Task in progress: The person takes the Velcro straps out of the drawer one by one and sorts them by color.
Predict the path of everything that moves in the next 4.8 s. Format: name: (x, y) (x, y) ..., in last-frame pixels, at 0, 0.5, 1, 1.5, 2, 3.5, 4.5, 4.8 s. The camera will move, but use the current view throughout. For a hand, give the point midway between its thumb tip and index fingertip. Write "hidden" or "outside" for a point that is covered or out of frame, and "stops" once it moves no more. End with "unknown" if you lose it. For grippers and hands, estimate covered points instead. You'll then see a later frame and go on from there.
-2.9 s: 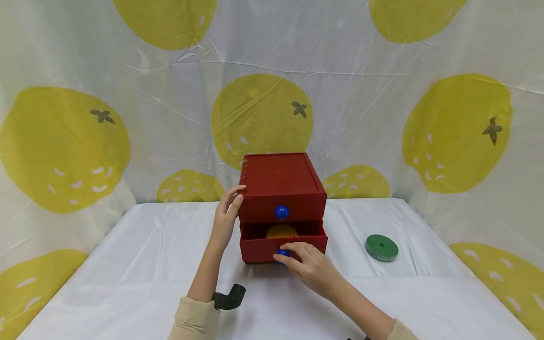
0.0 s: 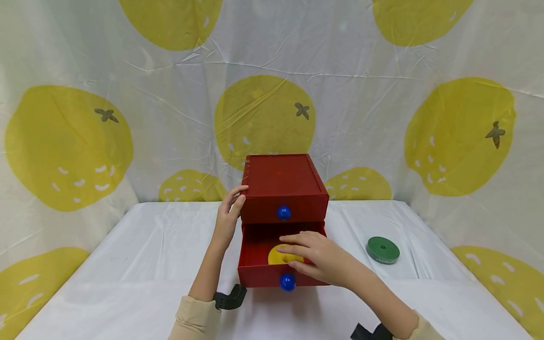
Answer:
yellow Velcro strap roll: (286, 257) (286, 257) (285, 257) (284, 257) (284, 257) (294, 245) (311, 241) (318, 238)
right hand: (289, 260) (286, 255) (288, 267) (287, 265) (289, 265) (297, 255) (314, 248) (322, 247)

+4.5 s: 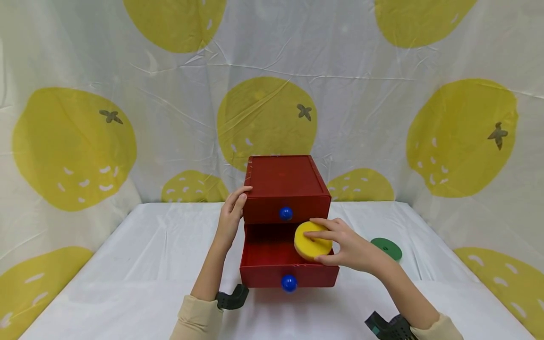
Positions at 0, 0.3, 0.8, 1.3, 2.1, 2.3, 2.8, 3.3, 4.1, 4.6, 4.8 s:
yellow Velcro strap roll: (313, 241) (320, 239) (336, 239) (355, 242) (377, 254) (383, 259) (397, 267) (401, 275) (400, 279) stops
right hand: (316, 249) (324, 247) (342, 247) (358, 250) (379, 262) (384, 266) (398, 270) (400, 276) (398, 278) (386, 271) (378, 267)

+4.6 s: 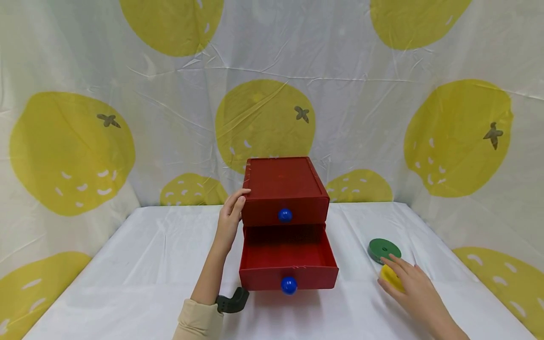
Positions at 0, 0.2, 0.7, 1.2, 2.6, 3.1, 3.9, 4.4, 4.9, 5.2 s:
red drawer with blue knob: (288, 265) (288, 265) (288, 265) (288, 265) (288, 259) (287, 249) (285, 240) stops
right hand: (386, 272) (377, 268) (357, 262) (331, 278) (322, 273) (318, 255) (313, 241) (312, 239) (302, 253) (294, 261)

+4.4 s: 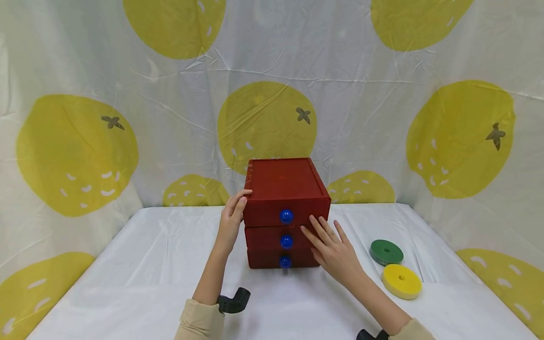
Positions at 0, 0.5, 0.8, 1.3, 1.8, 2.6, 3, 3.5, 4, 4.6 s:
red drawer with blue knob: (285, 260) (285, 260) (285, 260) (285, 260) (285, 259) (286, 266) (288, 270) (288, 276) (289, 284) (290, 292)
right hand: (313, 239) (303, 254) (295, 262) (290, 273) (288, 277) (288, 287) (289, 293) (291, 303) (290, 313) (291, 327)

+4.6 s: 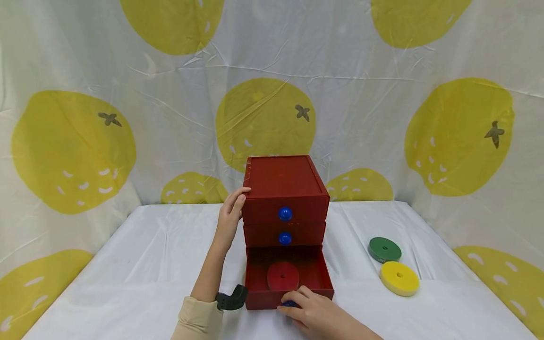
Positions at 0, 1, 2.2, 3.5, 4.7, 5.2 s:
red Velcro strap roll: (283, 277) (283, 277) (283, 277) (283, 279) (314, 268) (335, 266)
right hand: (289, 324) (292, 316) (291, 292) (286, 289) (313, 277) (333, 276)

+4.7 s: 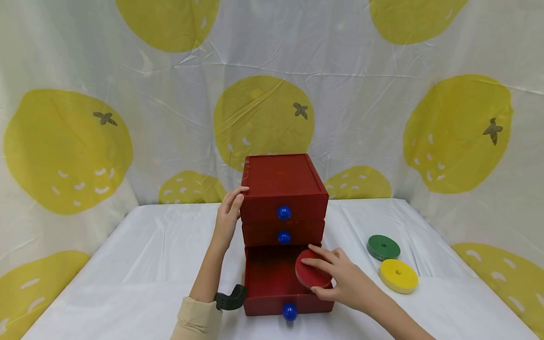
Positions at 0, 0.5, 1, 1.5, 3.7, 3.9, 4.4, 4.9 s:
red Velcro strap roll: (314, 269) (335, 267) (355, 274) (371, 282) (416, 311) (421, 311) stops
right hand: (312, 276) (332, 275) (352, 281) (369, 287) (413, 311) (409, 296) (377, 280) (345, 278)

